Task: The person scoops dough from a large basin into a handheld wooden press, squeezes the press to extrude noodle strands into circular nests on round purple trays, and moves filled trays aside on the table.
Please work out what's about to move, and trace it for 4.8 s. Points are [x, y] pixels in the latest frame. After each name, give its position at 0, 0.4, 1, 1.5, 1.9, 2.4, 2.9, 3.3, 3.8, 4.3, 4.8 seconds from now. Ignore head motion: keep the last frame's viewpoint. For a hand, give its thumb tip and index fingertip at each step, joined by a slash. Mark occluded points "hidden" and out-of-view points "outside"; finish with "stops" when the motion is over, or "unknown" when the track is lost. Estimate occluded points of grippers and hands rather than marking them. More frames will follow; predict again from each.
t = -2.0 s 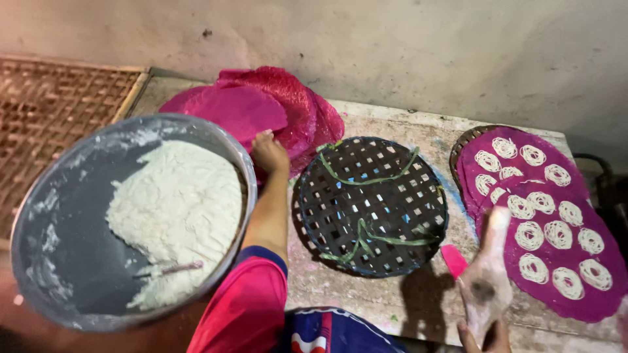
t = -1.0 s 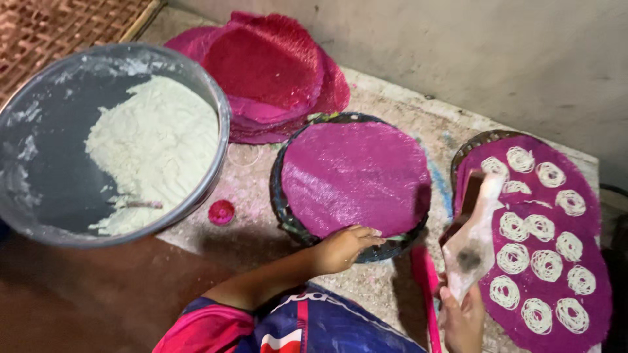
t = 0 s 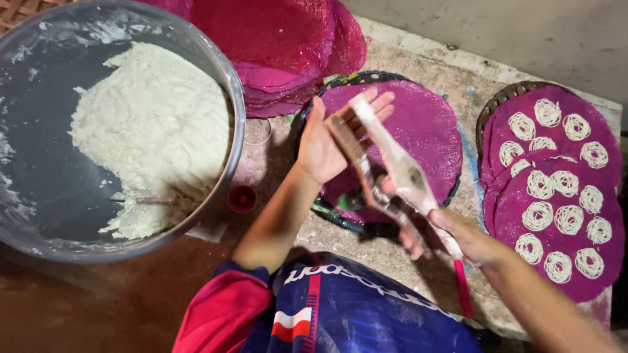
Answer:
wooden noodle press: [397, 181] [373, 160] [367, 157] [378, 148] [400, 138] [364, 128] [358, 112] [363, 104] [366, 97] [421, 111] [447, 127]
left hand: [319, 107]/[370, 98] [293, 96]/[319, 109] [287, 97]/[311, 113] [319, 110]/[346, 120] [326, 176]/[328, 145] [278, 72]/[301, 88] [274, 65]/[295, 80] [282, 62]/[302, 73] [329, 105]/[340, 104] [327, 141]/[330, 126] [336, 124]/[347, 119]
right hand: [438, 212]/[406, 226] [409, 176]/[411, 209] [399, 170]/[406, 200] [412, 163]/[410, 182] [428, 158]/[419, 173] [394, 139]/[402, 163] [381, 124]/[386, 130] [389, 117]/[400, 128] [390, 112]/[394, 125] [445, 141]/[417, 146] [470, 160]/[433, 166]

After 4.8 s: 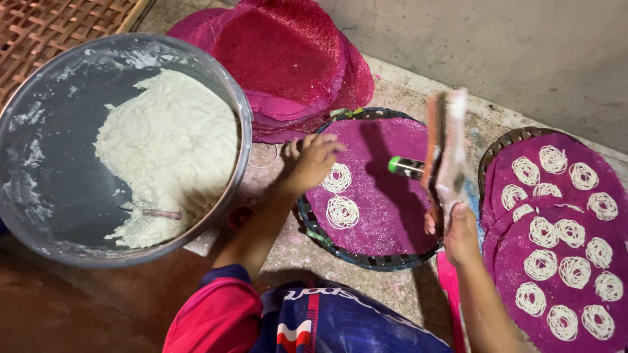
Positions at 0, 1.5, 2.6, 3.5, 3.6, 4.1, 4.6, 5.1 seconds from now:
wooden noodle press: [444, 169] [370, 110] [382, 220] [126, 192] [129, 174] [69, 145] [64, 160] [53, 174]
left hand: [338, 156]/[349, 151] [350, 85]/[348, 78] [346, 241]/[356, 196] [59, 195]/[95, 172] [80, 192]/[118, 173] [79, 179]/[104, 159] [86, 181]/[84, 167] [82, 183]/[52, 161]
right hand: [464, 203]/[430, 205] [396, 117]/[402, 137] [404, 249]/[395, 242] [248, 189]/[243, 160] [238, 144]/[220, 125] [133, 144]/[115, 125] [165, 133]/[149, 122] [173, 186]/[176, 178]

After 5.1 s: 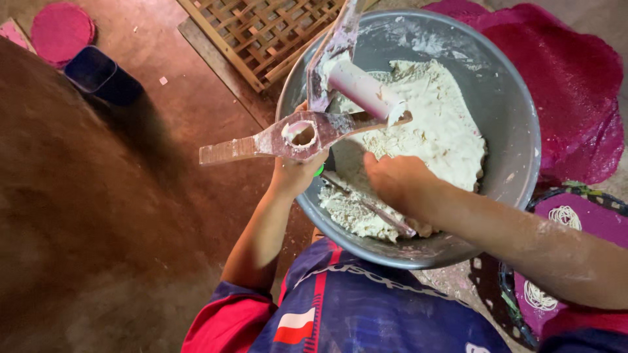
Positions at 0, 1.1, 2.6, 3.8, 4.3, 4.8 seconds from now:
wooden noodle press: [309, 127] [307, 122] [320, 79] [369, 131] [364, 131] [335, 88]
thin dough scooping stick: [373, 206] hidden [390, 126] [398, 146] [390, 151] [383, 142]
left hand: [326, 147]/[317, 116] [327, 142]/[313, 107] [343, 103]/[339, 74] [376, 148]/[368, 85] [376, 158]/[372, 100] [344, 98]/[324, 37]
right hand: [379, 179]/[380, 170] [390, 219]/[382, 212] [430, 181]/[419, 140] [421, 164]/[416, 155] [421, 175]/[418, 160] [397, 164]/[393, 132]

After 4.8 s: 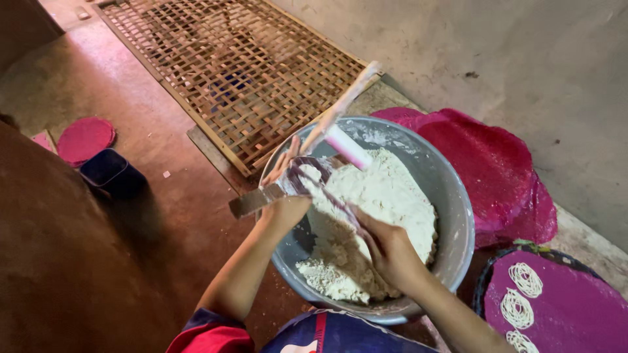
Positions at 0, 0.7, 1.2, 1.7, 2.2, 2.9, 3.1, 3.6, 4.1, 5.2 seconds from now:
wooden noodle press: [306, 175] [330, 187] [484, 338] outside outside outside outside outside outside [603, 326]
thin dough scooping stick: [345, 213] [340, 276] stops
left hand: [314, 181]/[295, 140] [331, 220]/[341, 201] [463, 348]/[468, 323] outside [568, 298]/[593, 312] [551, 294]/[566, 306] [572, 297]/[590, 307] [532, 335]/[540, 339] [551, 272]/[602, 293] [540, 240]/[565, 258]
right hand: [359, 231]/[353, 205] [397, 231]/[397, 179] outside outside outside outside outside outside outside outside

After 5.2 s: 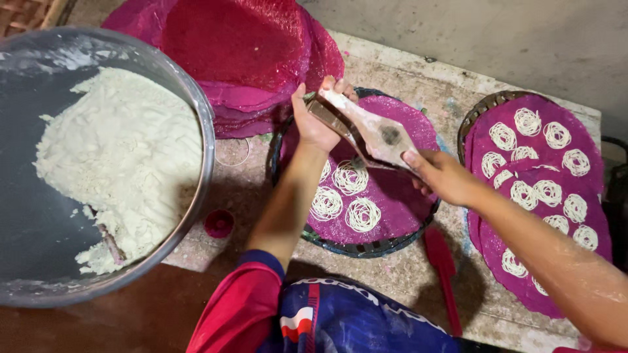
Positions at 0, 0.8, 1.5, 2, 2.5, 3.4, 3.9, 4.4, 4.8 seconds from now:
wooden noodle press: [378, 138] [379, 143] [373, 107] [381, 102] [395, 93] [395, 89] [401, 84] [433, 72] [358, 223]
left hand: [305, 84]/[328, 91] [297, 86]/[331, 76] [296, 56]/[315, 72] [306, 60]/[333, 61] [335, 106]/[335, 104] [330, 41]/[343, 55] [339, 36]/[358, 40] [383, 89]/[376, 67] [376, 227]/[371, 225]
right hand: [410, 155]/[412, 175] [418, 151]/[407, 184] [398, 125]/[409, 143] [409, 120]/[417, 140] [419, 115]/[418, 137] [420, 97]/[429, 119] [431, 97]/[441, 120] [444, 101]/[444, 115] [432, 252]/[450, 206]

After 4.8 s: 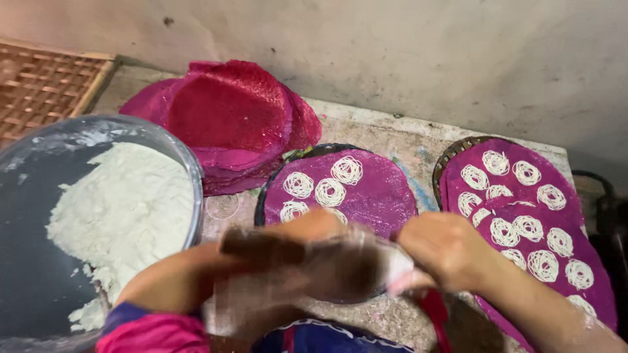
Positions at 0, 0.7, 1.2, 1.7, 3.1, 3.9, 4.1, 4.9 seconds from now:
wooden noodle press: [329, 267] [153, 292] [148, 247] [72, 257] [3, 262] outside outside [55, 256]
thin dough scooping stick: [100, 292] hidden hidden hidden hidden [152, 251] [165, 274] [70, 244]
white noodle nest: [346, 170] [346, 170] [346, 170] [350, 166] outside outside outside hidden
left hand: [349, 270]/[346, 269] [94, 329]/[139, 291] [162, 283]/[179, 280] [108, 286]/[105, 270] [34, 258]/outside [23, 267]/outside [17, 266]/outside [82, 261]/[62, 235]
right hand: [393, 290]/[406, 245] [274, 227]/[251, 224] [214, 168]/[183, 160] [353, 181]/[350, 179] [150, 273]/[157, 271] [180, 239]/[164, 234] [175, 281]/[171, 275] [99, 232]/[89, 233]

